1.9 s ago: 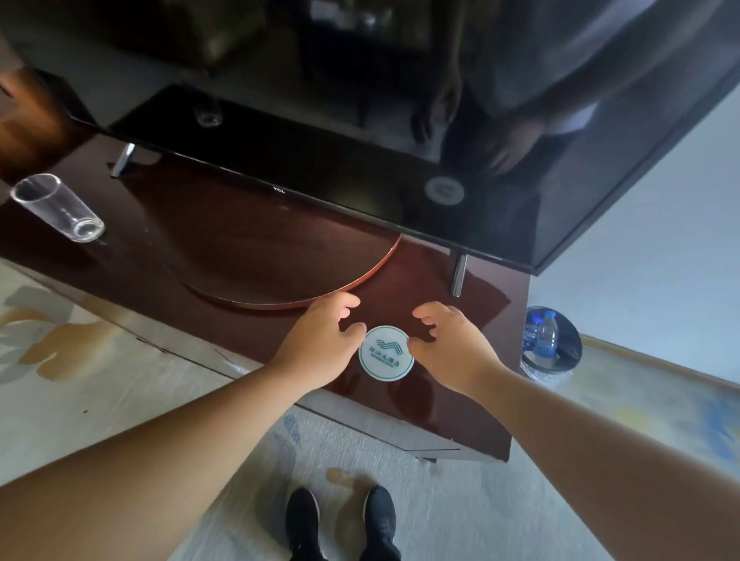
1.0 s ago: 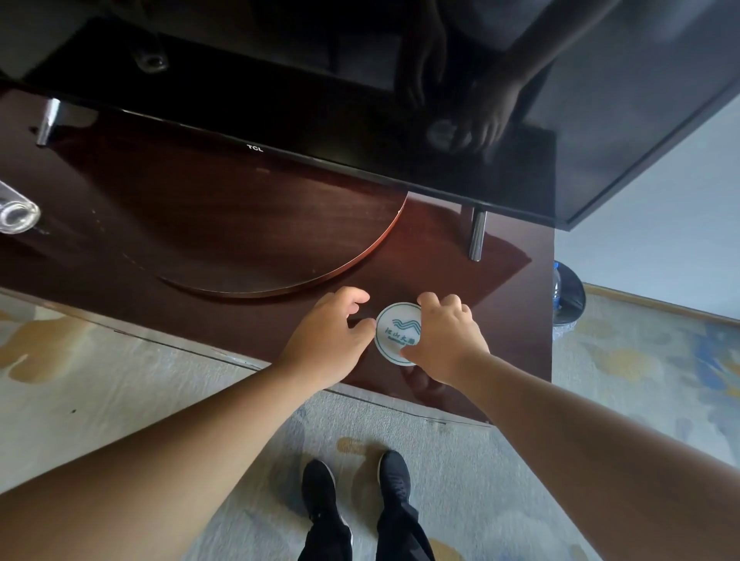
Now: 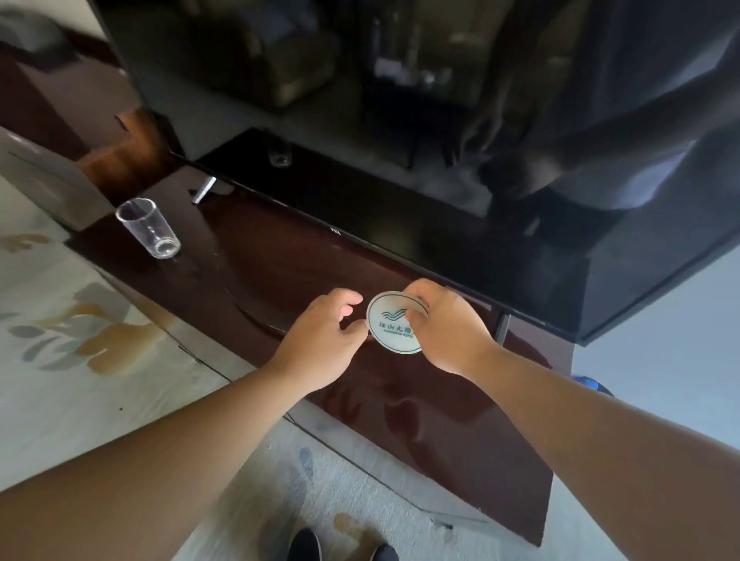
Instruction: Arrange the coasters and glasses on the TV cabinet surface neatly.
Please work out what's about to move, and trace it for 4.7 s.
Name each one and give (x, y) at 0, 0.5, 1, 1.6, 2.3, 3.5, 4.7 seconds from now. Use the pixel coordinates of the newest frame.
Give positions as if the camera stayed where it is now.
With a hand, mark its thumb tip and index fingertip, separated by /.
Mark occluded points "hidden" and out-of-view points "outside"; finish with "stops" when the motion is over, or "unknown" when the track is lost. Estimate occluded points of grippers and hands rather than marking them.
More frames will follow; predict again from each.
round white coaster with green logo: (398, 322) (257, 243) (76, 190) (96, 149) (122, 155) (167, 216) outside
clear drinking glass: (149, 228) (149, 228) (149, 228) (149, 228) (149, 228) (158, 226) outside
left hand: (362, 319)/(362, 293) (194, 252)/(189, 223) outside (20, 179)/(24, 152) (94, 204)/(101, 178) (159, 241)/(156, 214) outside
right hand: (412, 305)/(401, 301) (267, 219)/(255, 215) (105, 172)/(85, 159) (118, 134)/(114, 126) (153, 148)/(148, 145) (197, 213)/(189, 210) outside

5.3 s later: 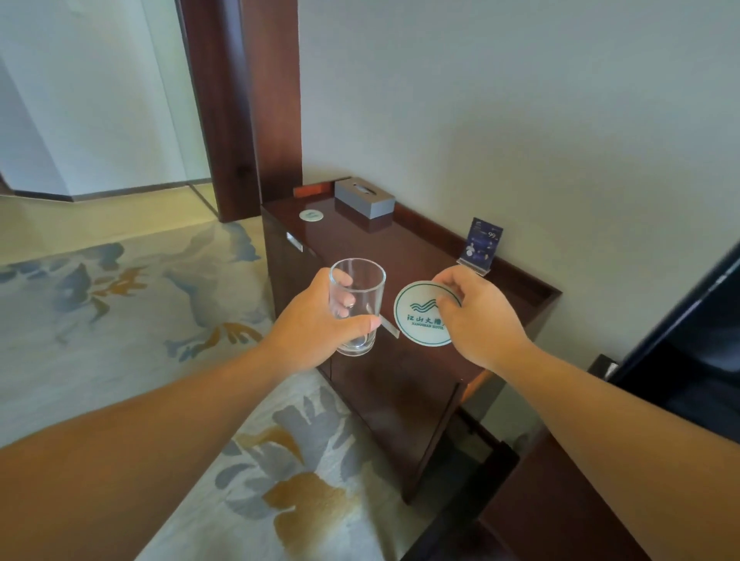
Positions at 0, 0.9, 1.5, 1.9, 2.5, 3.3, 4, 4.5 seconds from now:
round white coaster with green logo: (428, 313) (399, 220) (412, 223) (423, 229) (420, 233) (418, 214) (432, 226) (436, 239)
clear drinking glass: (356, 305) (357, 218) (375, 218) (391, 227) (391, 236) (388, 245) stops
left hand: (378, 321)/(354, 283) (365, 223)/(359, 209) (378, 225)/(382, 213) (392, 236)/(398, 222) (387, 246)/(399, 228) (389, 218)/(396, 214) (423, 222)/(428, 219) (424, 235)/(435, 231)
right hand: (440, 294)/(432, 286) (409, 210)/(404, 205) (422, 218)/(418, 214) (434, 225)/(430, 222) (429, 232)/(426, 227) (429, 213)/(425, 206) (437, 233)/(445, 234) (437, 244)/(445, 249)

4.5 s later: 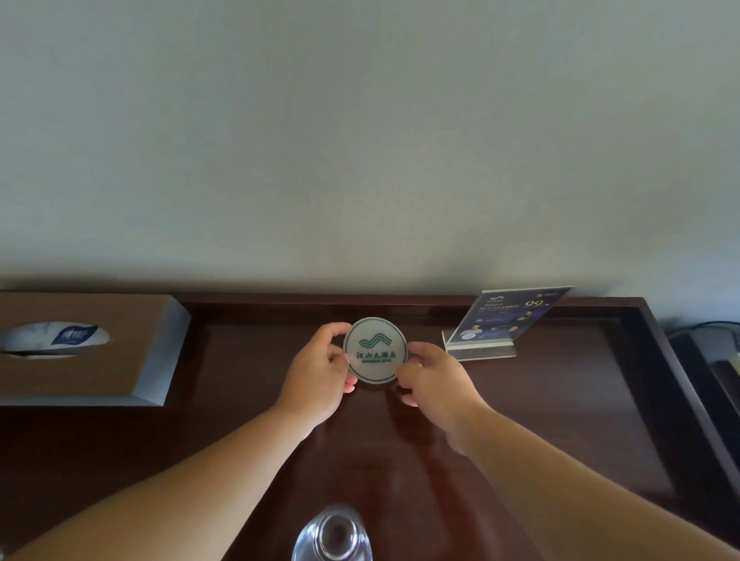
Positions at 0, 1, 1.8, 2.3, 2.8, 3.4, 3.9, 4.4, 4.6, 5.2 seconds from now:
clear drinking glass: (333, 539) (333, 539) (333, 539) (333, 539) (333, 539) (333, 539) (333, 539) (335, 541) (337, 539) (375, 444)
left hand: (340, 355)/(357, 329) (357, 360)/(354, 318) (364, 364)/(365, 328) (371, 359)/(366, 329) (368, 358)/(362, 324) (317, 452)/(339, 416) outside/(322, 524) outside/(333, 516) outside/(342, 522) (396, 482)/(384, 427)
right hand: (398, 368)/(401, 345) (397, 358)/(401, 342) (405, 345)/(408, 328) (400, 349)/(407, 330) (397, 360)/(405, 329) (394, 451)/(382, 417) outside/(378, 515) outside/(346, 530) outside/(349, 524) (400, 524)/(428, 422)

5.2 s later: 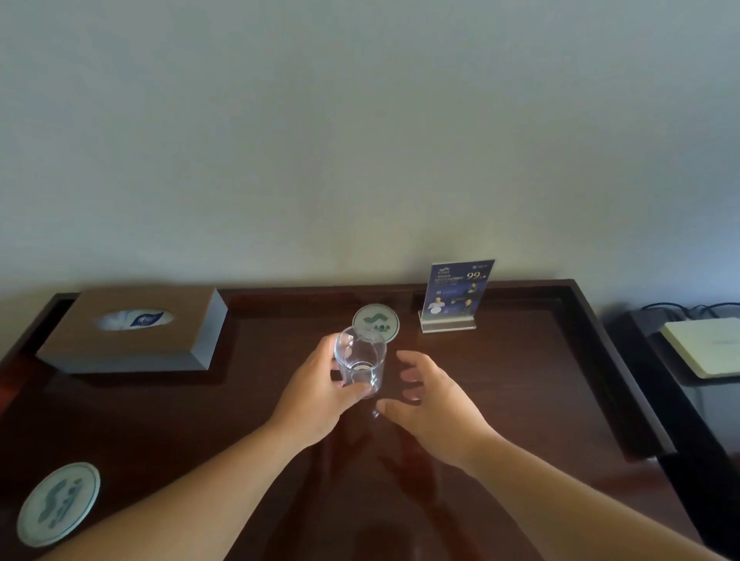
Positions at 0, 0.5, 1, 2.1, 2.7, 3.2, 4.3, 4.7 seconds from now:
clear drinking glass: (360, 361) (376, 304) (376, 304) (382, 302) stops
round white coaster with green logo: (59, 503) hidden hidden hidden (63, 502) (61, 503) (237, 356) (272, 330)
left hand: (373, 383)/(363, 341) (384, 321)/(371, 286) (384, 320)/(371, 288) (95, 458)/(88, 429) (53, 505)/(45, 474) (41, 497)/(31, 474) (228, 342)/(233, 344) (261, 315)/(268, 316)
right hand: (375, 401)/(395, 348) (418, 363)/(436, 330) (414, 348)/(430, 321) (181, 412)/(197, 368) (80, 472)/(106, 429) (89, 475)/(114, 435) (287, 346)/(298, 321) (301, 330)/(309, 311)

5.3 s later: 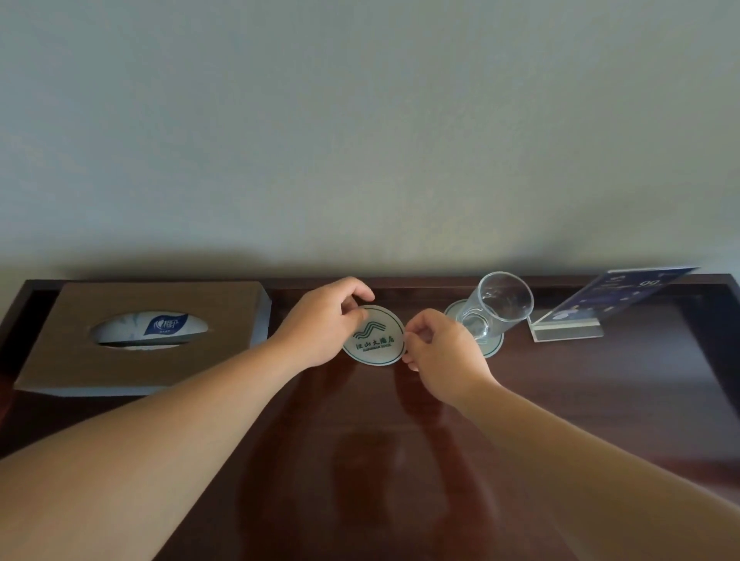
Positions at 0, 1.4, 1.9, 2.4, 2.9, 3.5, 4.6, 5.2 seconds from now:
round white coaster with green logo: (373, 335) (383, 332) (388, 331) (389, 331) (409, 368) hidden hidden hidden
left hand: (365, 308)/(372, 301) (371, 349)/(366, 302) (376, 349)/(371, 304) (371, 339)/(361, 296) (406, 370)/(396, 298) outside unknown
right hand: (408, 336)/(404, 339) (399, 352)/(407, 316) (405, 351)/(412, 319) (402, 348)/(409, 312) (425, 352)/(421, 303) unknown

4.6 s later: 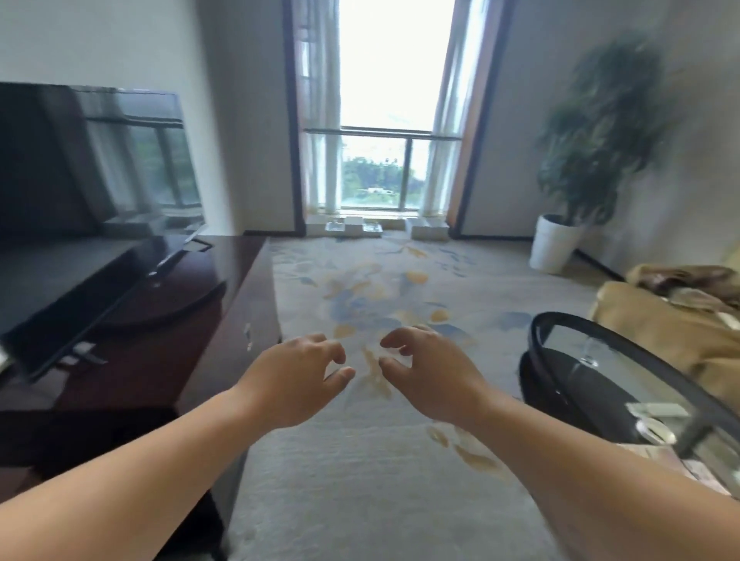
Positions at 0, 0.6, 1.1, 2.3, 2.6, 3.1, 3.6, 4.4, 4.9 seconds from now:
clear drinking glass: (591, 353) (591, 353) (591, 353) (591, 353) (591, 353) (591, 353) (591, 353) (645, 292) (680, 231)
left hand: (357, 362)/(350, 351) (493, 299)/(489, 299) (571, 288)/(566, 291) (598, 284)/(599, 284) (601, 296)/(601, 296) (595, 314)/(597, 313) (581, 332)/(583, 331) (626, 282)/(630, 280) (661, 227)/(673, 224)
right hand: (378, 353)/(377, 338) (519, 306)/(522, 304) (596, 299)/(596, 300) (620, 292)/(620, 294) (619, 309)/(623, 309) (602, 335)/(623, 337) (583, 347)/(603, 346) (631, 286)/(647, 287) (661, 224)/(685, 225)

